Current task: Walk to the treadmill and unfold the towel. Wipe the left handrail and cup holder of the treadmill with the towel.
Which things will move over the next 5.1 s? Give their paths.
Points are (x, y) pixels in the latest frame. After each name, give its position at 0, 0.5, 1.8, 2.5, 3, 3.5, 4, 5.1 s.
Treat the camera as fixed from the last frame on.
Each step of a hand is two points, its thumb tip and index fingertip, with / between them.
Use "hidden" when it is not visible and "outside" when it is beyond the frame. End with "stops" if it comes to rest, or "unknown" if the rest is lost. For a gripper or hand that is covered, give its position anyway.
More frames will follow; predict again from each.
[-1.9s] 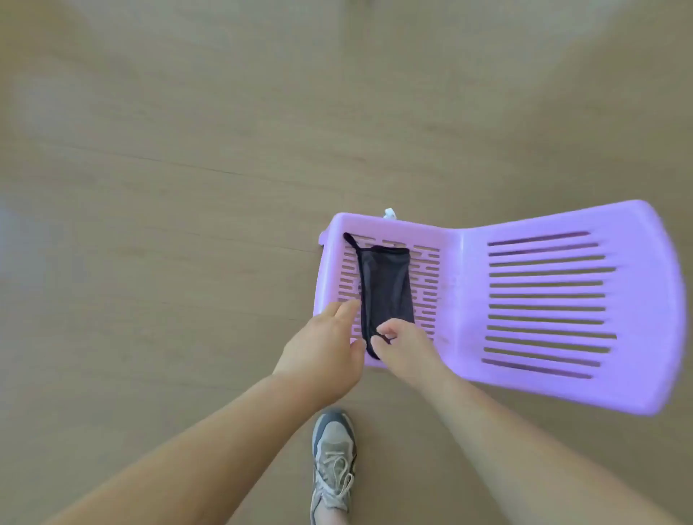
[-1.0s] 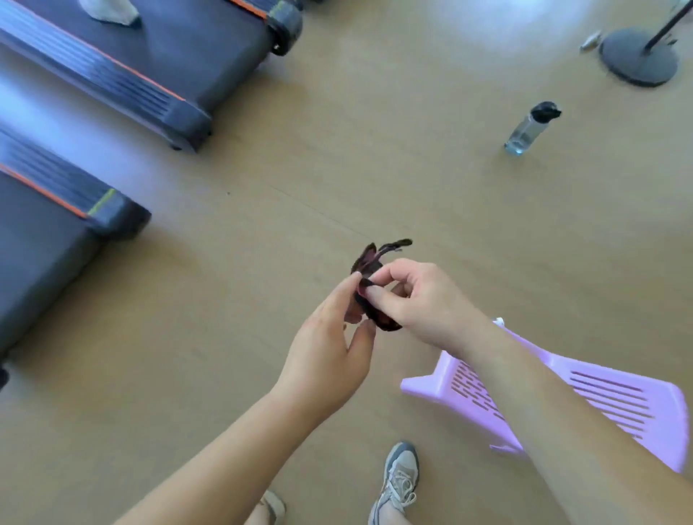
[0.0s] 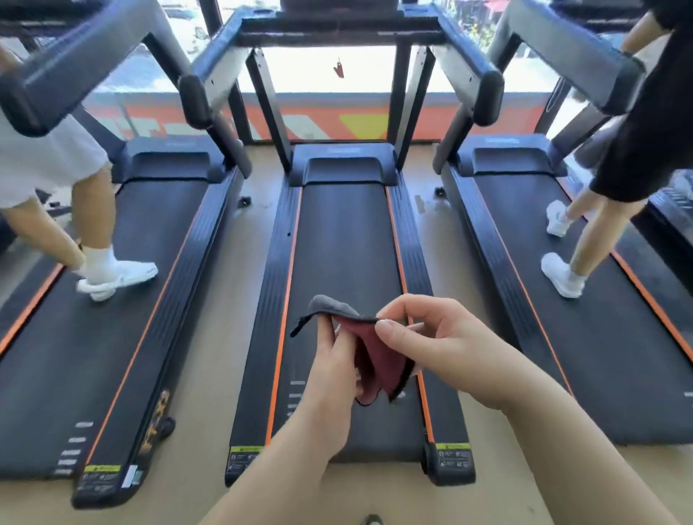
dark gray and maroon towel: (374, 352) (333, 136) outside outside outside (254, 2) outside (245, 6)
left hand: (360, 312)/(360, 307) (324, 121)/(324, 124) outside outside (273, 0)/outside outside/(273, 0) (265, 2)/(263, 1) (263, 5)/(264, 7)
right hand: (378, 320)/(379, 335) (352, 105)/(350, 110) outside outside (282, 3)/(282, 2) stops

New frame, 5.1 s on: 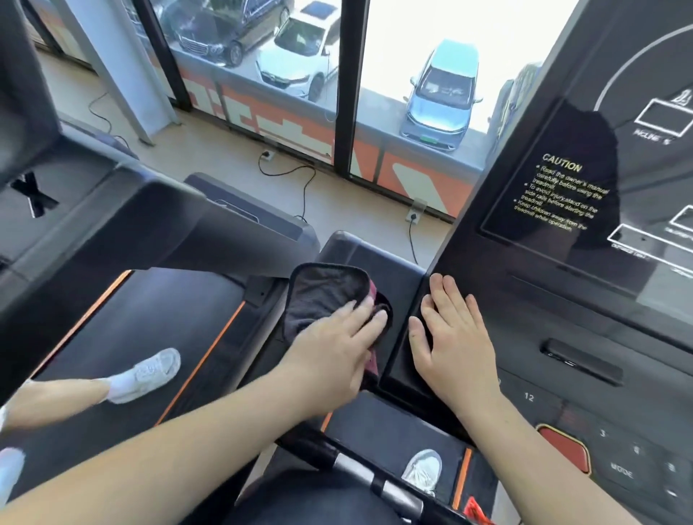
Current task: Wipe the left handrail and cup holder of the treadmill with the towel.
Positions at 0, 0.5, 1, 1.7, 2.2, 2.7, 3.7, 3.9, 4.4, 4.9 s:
dark gray and maroon towel: (330, 308) (336, 312) (343, 326) (364, 302) (361, 309) (351, 291) (352, 280) (333, 307) (339, 324) (349, 350)
left hand: (367, 354)/(376, 315) (370, 336)/(376, 307) (369, 344)/(367, 304) (398, 317)/(399, 280) (395, 315)/(393, 276) (366, 293)/(360, 255) (372, 282)/(373, 240) (368, 333)/(368, 289) (379, 341)/(382, 299) (319, 386)/(329, 361)
right hand: (420, 320)/(428, 303) (420, 319)/(428, 302) (421, 320)/(428, 301) (425, 320)/(428, 296) (424, 322)/(429, 300) (437, 328)/(437, 308) (430, 327)/(427, 315) (425, 331)/(424, 316) (400, 340)/(393, 315) (357, 363)/(340, 333)

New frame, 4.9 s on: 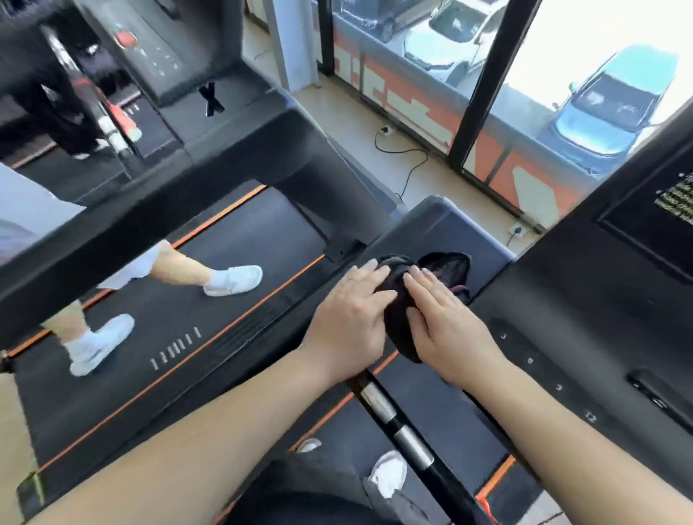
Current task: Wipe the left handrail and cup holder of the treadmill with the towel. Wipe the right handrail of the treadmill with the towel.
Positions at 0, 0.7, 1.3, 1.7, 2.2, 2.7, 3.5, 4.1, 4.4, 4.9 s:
dark gray and maroon towel: (412, 294) (382, 265) (359, 268) (288, 318) (218, 373) (125, 456) (134, 452) (181, 420) (159, 432) (76, 507)
left hand: (375, 313)/(390, 299) (273, 301)/(292, 279) (227, 328)/(250, 307) (163, 363)/(190, 343) (92, 428)/(119, 400) (15, 494)/(43, 457) outside/(3, 494) (46, 479)/(70, 440) outside/(14, 479) outside
right hand: (415, 308)/(409, 278) (340, 287)/(343, 263) (317, 283)/(327, 277) (239, 350)/(256, 343) (172, 420)/(186, 390) (83, 509)/(88, 458) (80, 490)/(106, 461) (125, 470)/(146, 421) (92, 458)/(129, 444) outside/(31, 517)

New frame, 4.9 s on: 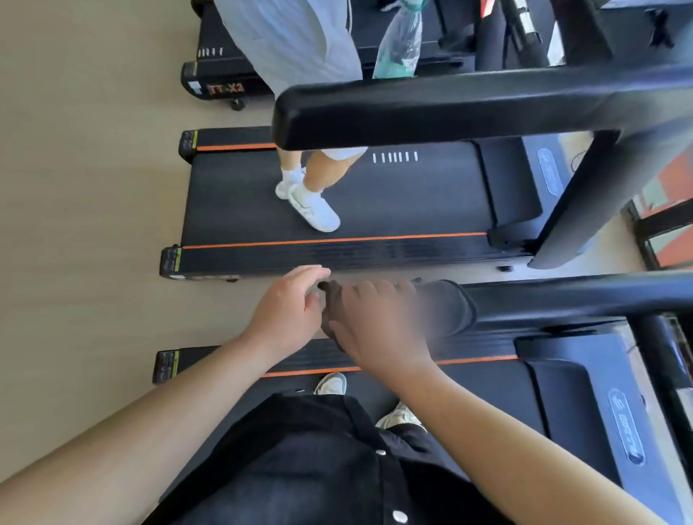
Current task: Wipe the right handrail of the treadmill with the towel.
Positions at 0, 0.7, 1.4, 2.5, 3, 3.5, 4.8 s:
dark gray and maroon towel: (406, 311) (414, 311) (390, 310) (374, 305) (373, 295) (475, 303) (659, 285)
left hand: (307, 295)/(327, 272) (479, 318)/(466, 269) (429, 327)/(420, 274) (381, 307)/(379, 280) (439, 300)/(435, 279) (523, 278)/(498, 286) outside
right hand: (340, 317)/(360, 293) (520, 323)/(529, 291) (453, 333)/(465, 282) (451, 336)/(464, 284) (454, 336)/(464, 281) (557, 325)/(566, 308) outside

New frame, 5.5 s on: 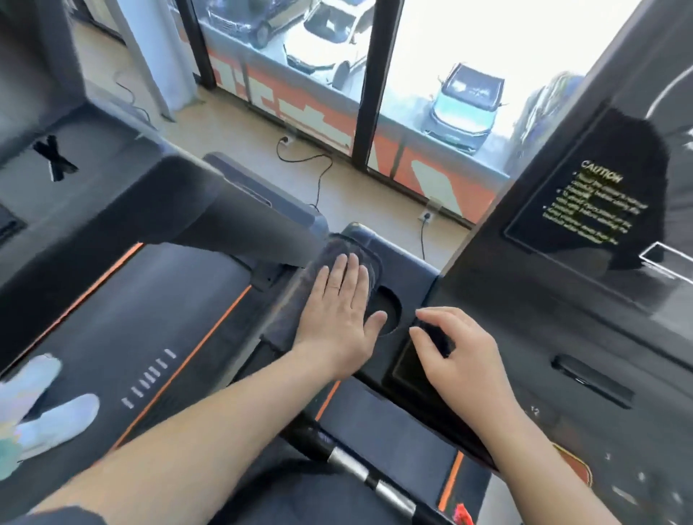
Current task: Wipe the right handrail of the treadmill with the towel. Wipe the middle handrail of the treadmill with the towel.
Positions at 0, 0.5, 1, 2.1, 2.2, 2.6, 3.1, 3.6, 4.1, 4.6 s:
dark gray and maroon towel: (330, 290) (368, 270) (359, 284) (289, 319) (278, 343) (264, 382) (294, 409) (299, 415) (293, 420) (318, 448)
left hand: (379, 312)/(358, 267) (422, 319)/(431, 280) (391, 350)/(407, 312) (305, 329)/(284, 288) (289, 367)/(272, 318) (276, 404)/(299, 383) (340, 411)/(324, 412) (353, 435)/(326, 418) (343, 426)/(329, 432) (360, 424)/(319, 432)
right hand: (415, 331)/(416, 315) (451, 360)/(451, 344) (417, 372)/(417, 354) (339, 407)/(334, 394) (326, 405)/(324, 388) (361, 467)/(372, 440) outside/(420, 513) outside/(418, 509) (400, 523)/(418, 499) (398, 523)/(417, 496)

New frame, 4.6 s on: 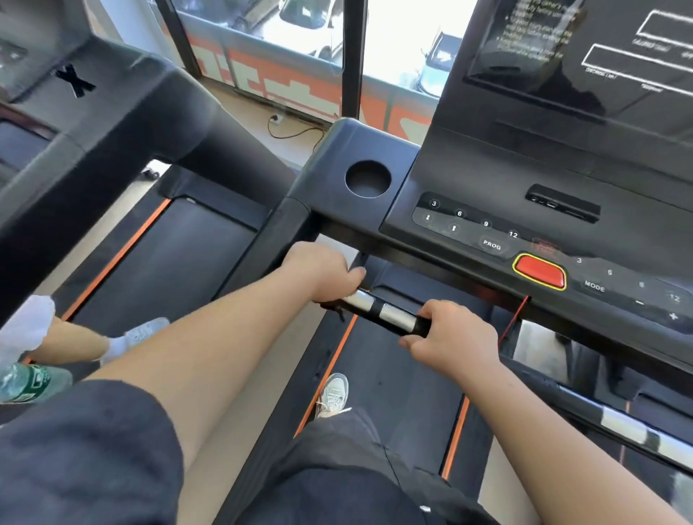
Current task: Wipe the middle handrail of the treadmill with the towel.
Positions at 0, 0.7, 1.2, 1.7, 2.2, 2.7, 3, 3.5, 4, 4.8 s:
dark gray and maroon towel: (330, 294) (320, 277) (344, 288) (329, 283) (333, 278) (346, 282) (350, 299) (410, 317) (414, 324) (449, 328)
left hand: (364, 267)/(331, 286) (362, 295)/(358, 297) (372, 325)/(378, 296) (354, 310)/(366, 293) (342, 315)/(352, 290) (369, 318)/(373, 300) (408, 317)/(402, 319) (453, 366)/(451, 348) (475, 354)/(462, 343) (488, 379)/(467, 362)
right hand: (403, 333)/(418, 316) (405, 335)/(419, 318) (404, 334)/(418, 320) (407, 336)/(416, 320) (403, 334)/(416, 316) (411, 340)/(440, 300) (468, 380)/(497, 345) (484, 373)/(501, 356) stops

